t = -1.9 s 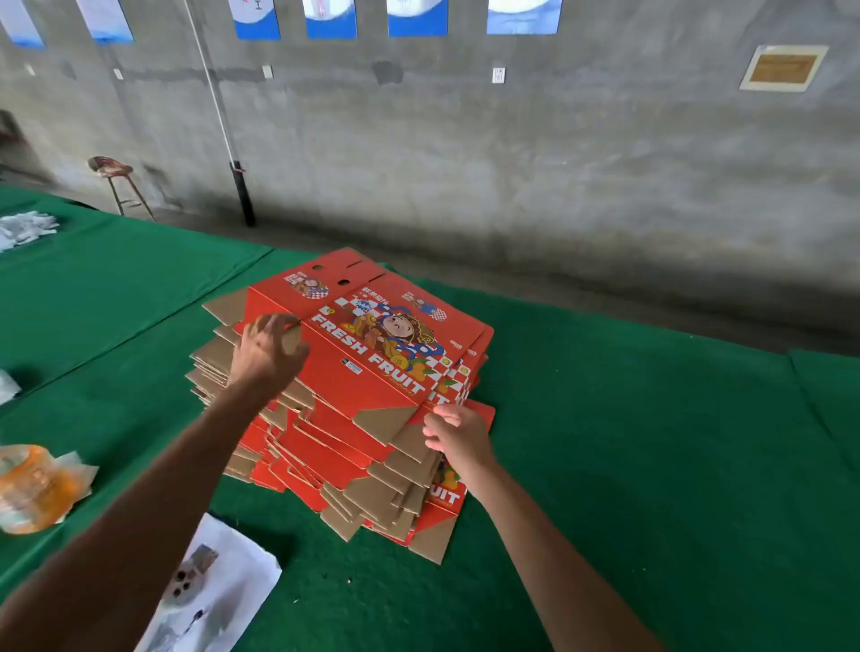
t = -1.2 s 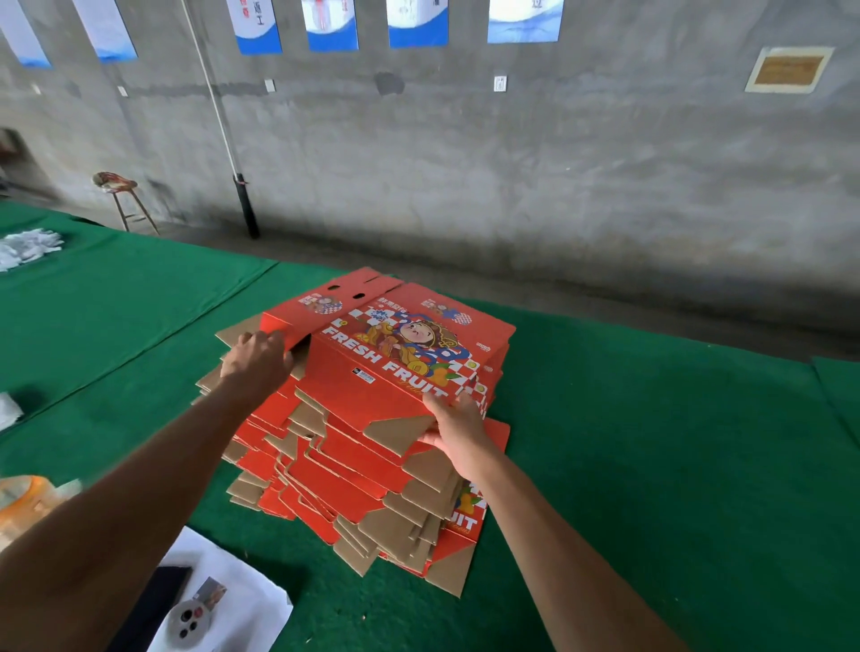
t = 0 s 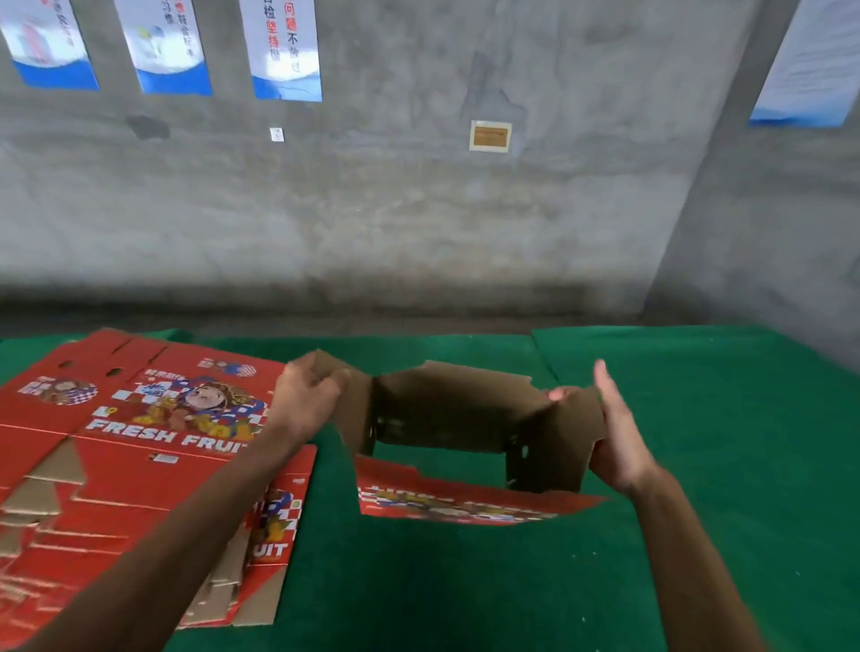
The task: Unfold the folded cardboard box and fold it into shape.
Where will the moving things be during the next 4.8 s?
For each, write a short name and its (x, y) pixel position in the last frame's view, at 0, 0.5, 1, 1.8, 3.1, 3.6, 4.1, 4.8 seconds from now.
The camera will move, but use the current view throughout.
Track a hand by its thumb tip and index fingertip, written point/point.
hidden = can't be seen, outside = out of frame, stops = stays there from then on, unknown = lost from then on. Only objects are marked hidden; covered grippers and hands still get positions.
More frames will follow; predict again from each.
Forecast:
red fresh fruit cardboard box: (464, 446) (429, 520) (434, 522) (443, 519) (449, 525) (449, 535) stops
left hand: (344, 371)/(346, 376) (317, 438)/(301, 414) (367, 474)/(369, 473) (358, 428)/(356, 435) (401, 455)/(402, 400) (397, 459)/(421, 445) (440, 484)/(424, 430) (429, 459)/(410, 434)
right hand: (584, 364)/(548, 403) (523, 451)/(518, 412) (521, 460)/(495, 432) (545, 433)/(515, 435) (517, 436)/(514, 433) (520, 458)/(496, 446) (473, 479)/(504, 432) (541, 465)/(528, 525)

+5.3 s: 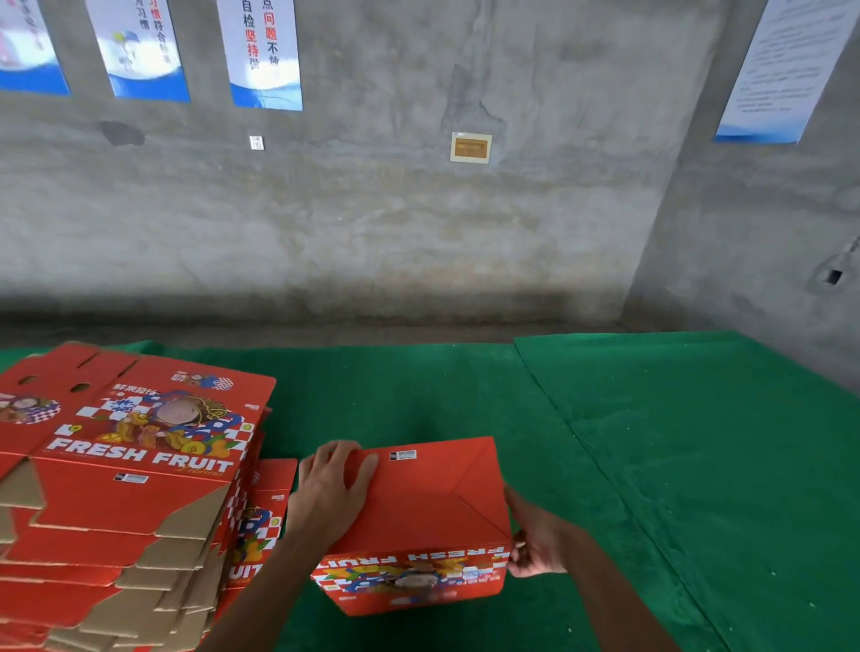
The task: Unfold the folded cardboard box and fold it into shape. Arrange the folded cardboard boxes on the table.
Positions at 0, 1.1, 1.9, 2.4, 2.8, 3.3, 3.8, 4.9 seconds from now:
red fresh fruit cardboard box: (417, 527) (598, 506) (625, 464) (570, 399) (555, 400) stops
red fresh fruit cardboard box: (128, 441) (128, 441) (128, 441) (128, 441) (128, 441) (128, 441) (76, 448) (429, 399)
left hand: (374, 457)/(362, 452) (584, 526)/(569, 496) (656, 521)/(638, 476) (603, 443)/(587, 414) (519, 438)/(517, 410) (274, 433)/(268, 399) (104, 487)/(18, 470) (389, 398)/(391, 395)
right hand: (499, 478)/(491, 540) (592, 558)/(589, 511) (629, 548)/(645, 513) (573, 444)/(575, 421) (543, 441)/(542, 432) (294, 430)/(297, 415) (179, 487)/(220, 467) (500, 377)/(491, 362)

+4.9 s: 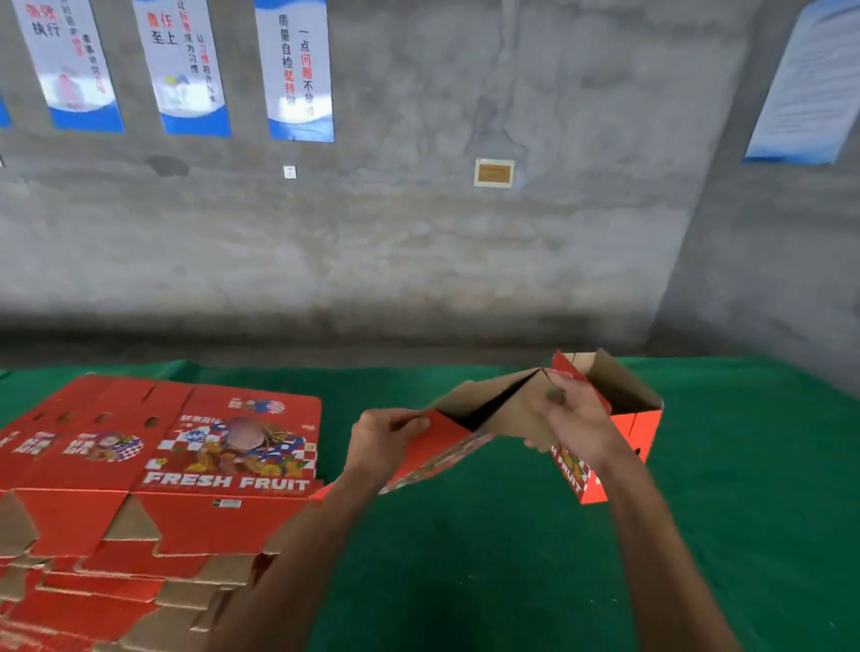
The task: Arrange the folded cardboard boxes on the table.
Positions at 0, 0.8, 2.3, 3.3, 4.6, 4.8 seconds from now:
red fresh fruit cardboard box: (464, 423) (460, 541) (440, 551) (453, 551) (456, 573) (457, 575)
left hand: (423, 422)/(424, 419) (445, 414)/(434, 419) (350, 476)/(375, 474) (391, 497)/(409, 466) (436, 520)/(407, 465) (438, 512)/(406, 464)
right hand: (533, 403)/(523, 387) (583, 476)/(551, 470) (508, 459)/(509, 470) (495, 493)/(503, 459) (476, 516)/(493, 480) (476, 515)/(499, 484)

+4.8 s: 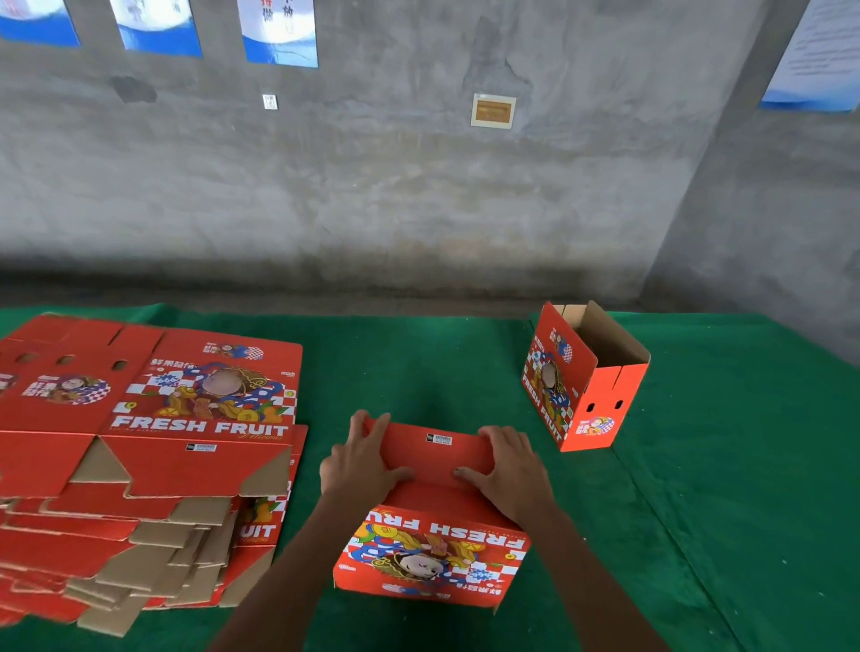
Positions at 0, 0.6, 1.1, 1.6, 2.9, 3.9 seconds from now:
red fresh fruit cardboard box: (433, 518) (420, 525) (404, 507) (507, 421) (618, 401) (591, 397)
left hand: (416, 459)/(385, 412) (387, 447)/(370, 423) (351, 419)/(351, 411) (457, 412)/(474, 429) (614, 427)/(599, 407) (217, 436)/(181, 395)
right hand: (454, 462)/(479, 432) (518, 468)/(511, 533) (491, 465)/(485, 501) (488, 460)/(486, 424) (595, 479)/(602, 443) (296, 443)/(306, 415)

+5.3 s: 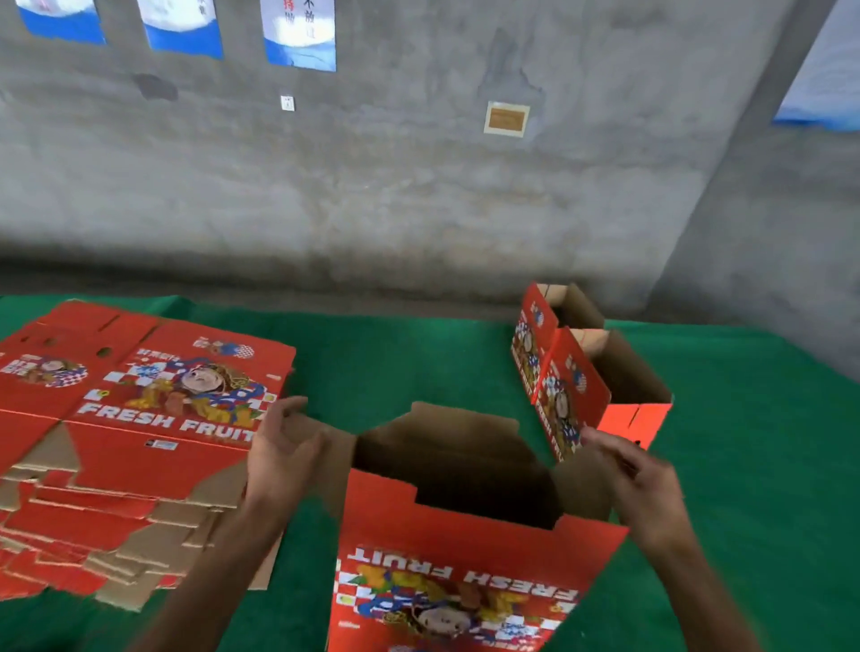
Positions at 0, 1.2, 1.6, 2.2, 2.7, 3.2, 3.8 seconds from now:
red fresh fruit cardboard box: (464, 531) (450, 578) (453, 575) (446, 570) (442, 576) (439, 575) (433, 558)
left hand: (325, 433)/(312, 405) (363, 515)/(355, 468) (365, 510)/(321, 436) (371, 518)/(392, 469) (400, 518)/(405, 507) (430, 525)/(370, 461) (416, 481)/(361, 483)
right hand: (592, 458)/(578, 436) (554, 504)/(544, 509) (566, 513)/(575, 487) (513, 481)/(514, 448) (485, 500)/(487, 459) (483, 529)/(493, 478) (495, 490)/(511, 498)

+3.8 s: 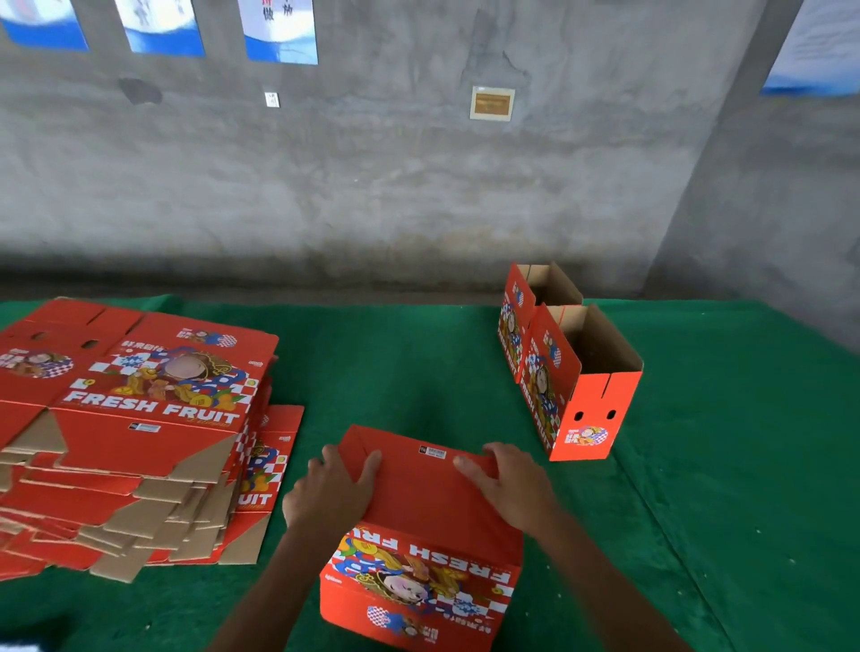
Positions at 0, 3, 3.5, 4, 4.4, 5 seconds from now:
red fresh fruit cardboard box: (423, 535) hidden (588, 419) (587, 418) (585, 425) (585, 425)

